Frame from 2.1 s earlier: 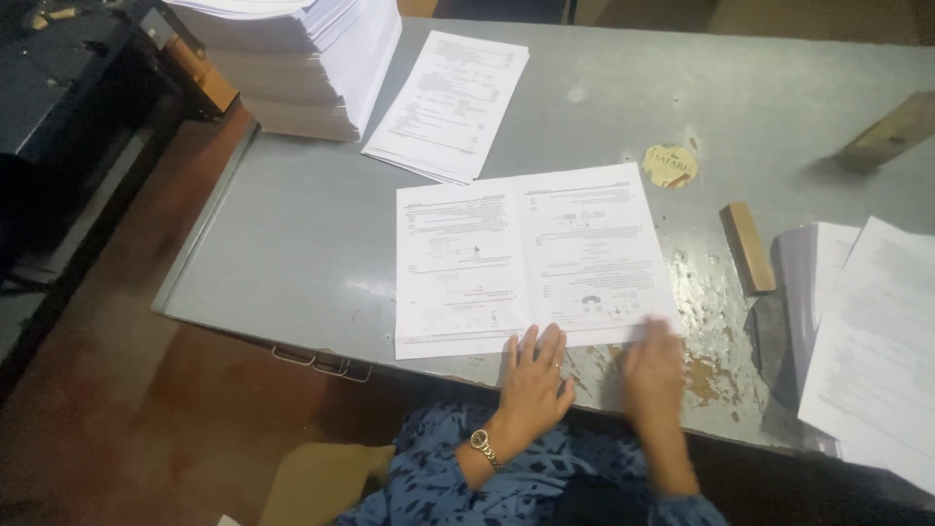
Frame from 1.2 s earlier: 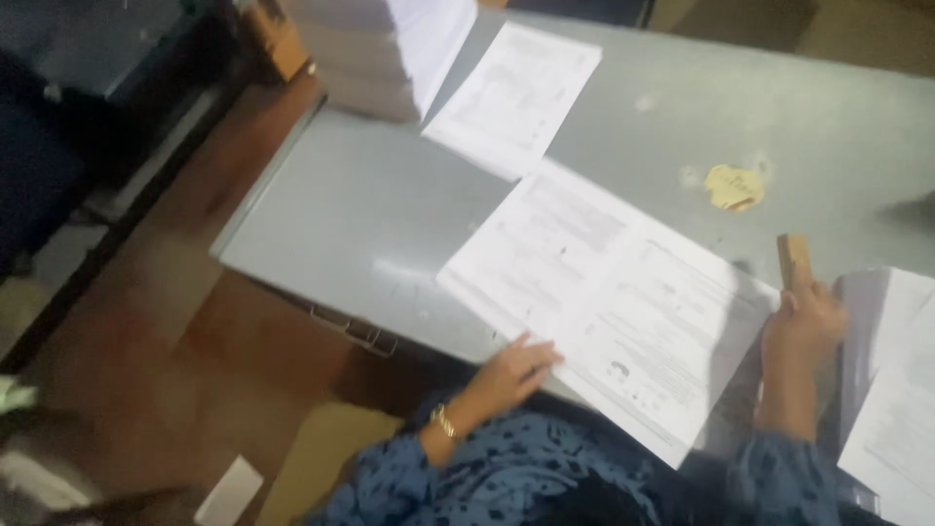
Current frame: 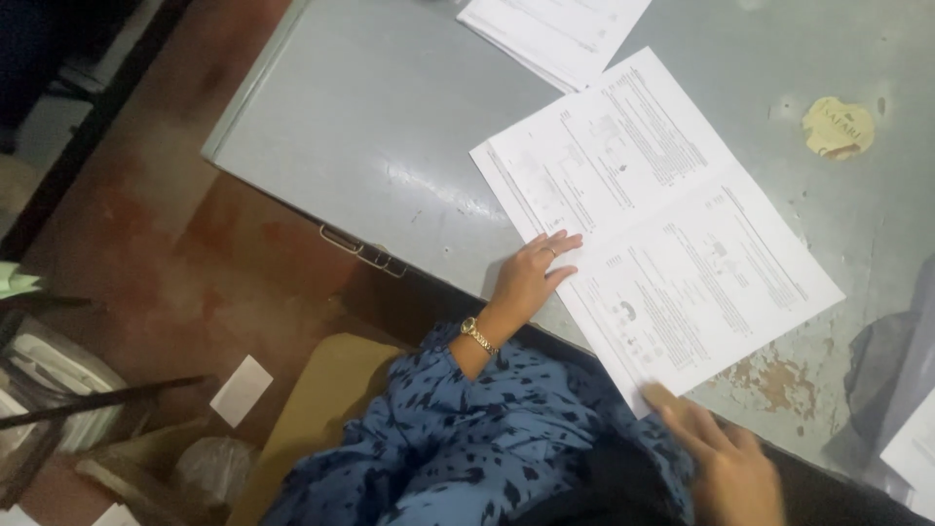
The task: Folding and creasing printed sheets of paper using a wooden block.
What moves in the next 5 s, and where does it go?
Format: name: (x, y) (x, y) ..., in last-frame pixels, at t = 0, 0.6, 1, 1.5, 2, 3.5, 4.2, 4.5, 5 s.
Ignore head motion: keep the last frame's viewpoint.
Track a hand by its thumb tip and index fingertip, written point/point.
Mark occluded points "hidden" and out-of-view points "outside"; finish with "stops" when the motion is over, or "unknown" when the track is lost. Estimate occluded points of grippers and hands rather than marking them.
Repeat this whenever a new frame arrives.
large printed paper sheets: (650, 231) (646, 233) (646, 214) (641, 213) (641, 213) (664, 248) (663, 235) stops
wooden block: (679, 416) (586, 287) (541, 214) (556, 242) (522, 183) (577, 286) (741, 237) (571, 271) (808, 219)
left hand: (574, 273)/(581, 243) (552, 310)/(559, 285) (557, 310)/(558, 291) (552, 292)/(552, 275) (558, 291)/(559, 279) (565, 310)/(538, 223) (578, 312)/(561, 237) (572, 315)/(541, 212) (579, 314)/(564, 232)
right hand: (695, 463)/(654, 402) (606, 315)/(571, 278) (551, 239)/(527, 208) (571, 265)/(548, 235) (535, 204)/(511, 177) (576, 310)/(561, 281) (745, 243)/(728, 271) (575, 299)/(556, 270) (809, 229)/(793, 215)

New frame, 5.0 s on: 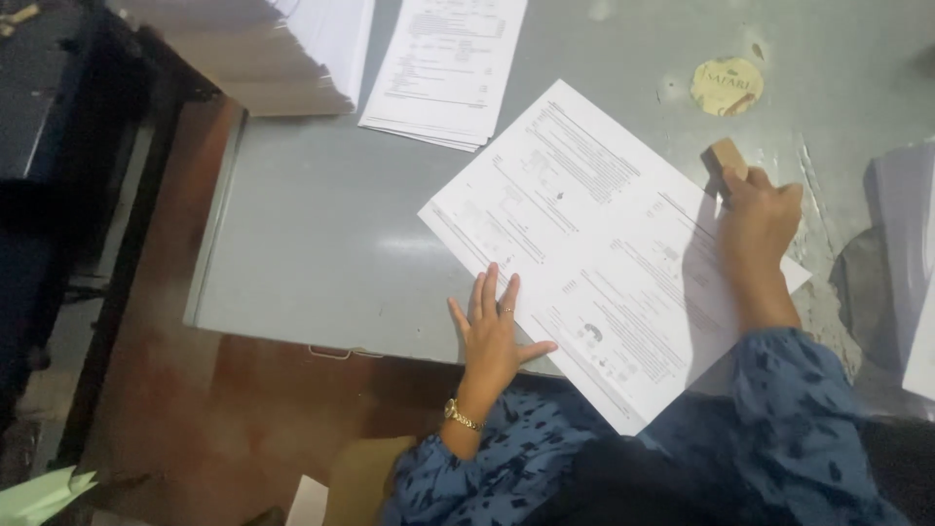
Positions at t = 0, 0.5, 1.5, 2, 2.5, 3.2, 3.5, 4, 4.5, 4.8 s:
large printed paper sheets: (603, 248) (614, 250) (604, 228) (608, 232) (614, 299) (610, 331) (608, 340) (607, 332) (607, 303) (605, 273)
wooden block: (735, 178) (521, 306) (568, 353) (745, 252) (838, 227) (834, 249) stops
left hand: (557, 348)/(514, 277) (523, 329)/(464, 252) (530, 320)/(520, 278) (583, 346)/(526, 280) (544, 440)/(524, 332) (514, 369)/(511, 340) (501, 361)/(511, 339) (488, 348)/(507, 342) (498, 339)/(502, 331) (506, 337)/(491, 330)
right hand: (742, 185)/(723, 178) (532, 322)/(508, 305) (593, 382)/(560, 352) (758, 248)/(747, 265) (812, 265)/(850, 219) (731, 373)/(696, 322) (749, 377)/(714, 341) (731, 361)/(722, 333) (724, 324)/(743, 324) (717, 330)/(727, 323)

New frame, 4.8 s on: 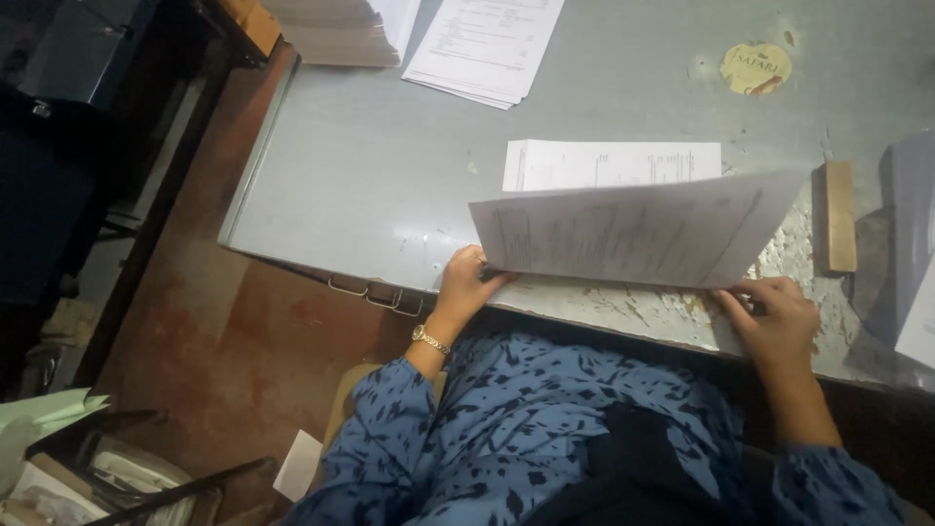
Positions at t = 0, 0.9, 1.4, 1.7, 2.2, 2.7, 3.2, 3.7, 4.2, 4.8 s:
large printed paper sheets: (617, 226) (630, 222) (630, 207) (628, 209) (622, 216) (619, 214) (619, 217) (623, 222) (631, 236) (621, 226)
left hand: (516, 277)/(502, 270) (513, 274)/(488, 272) (520, 269)/(494, 240) (521, 267)/(495, 234) (523, 260)/(499, 229) (544, 276)/(543, 261) (556, 270)/(540, 260) (555, 264)/(524, 228) (550, 274)/(527, 234) (542, 280)/(515, 234)
right hand: (719, 294)/(730, 287) (712, 302)/(729, 298) (707, 304)/(736, 278) (701, 297)/(745, 267) (705, 295)/(732, 285) (655, 282)/(668, 258) (678, 321)/(682, 284) (646, 300)/(641, 274) (552, 263)/(516, 222) (534, 252)/(506, 212)

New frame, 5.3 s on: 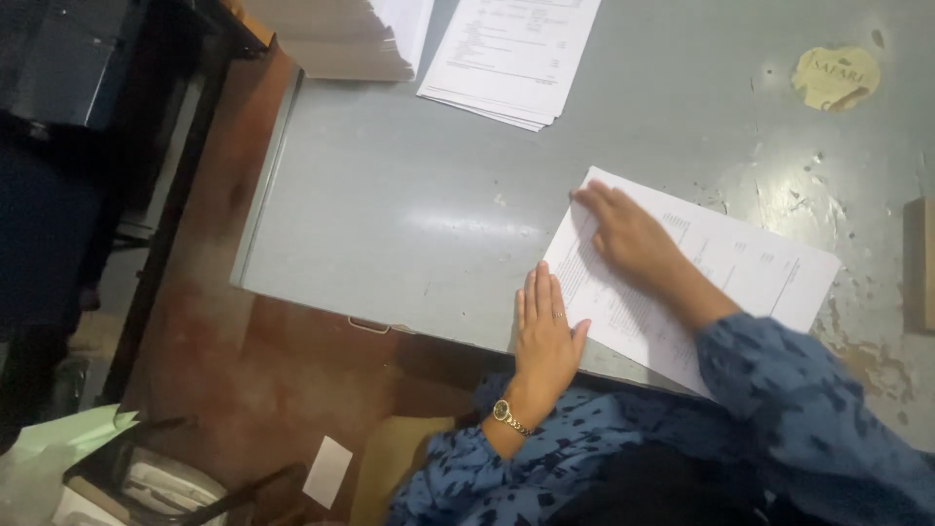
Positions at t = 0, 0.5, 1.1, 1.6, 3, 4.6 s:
large printed paper sheets: (687, 288) (689, 283) (690, 291) (683, 279) (675, 283) (535, 61)
wooden block: (923, 264) (923, 264) (909, 235) (592, 294) outside outside
left hand: (588, 322)/(554, 278) (588, 323)/(559, 281) (606, 365)/(569, 320) (611, 364)/(562, 311) (606, 385)/(568, 316) (573, 343)/(578, 329)
right hand: (602, 230)/(578, 195) (594, 220)/(591, 173) (894, 261)/(899, 219) (578, 309)/(550, 296) (893, 311)/(906, 273) unknown

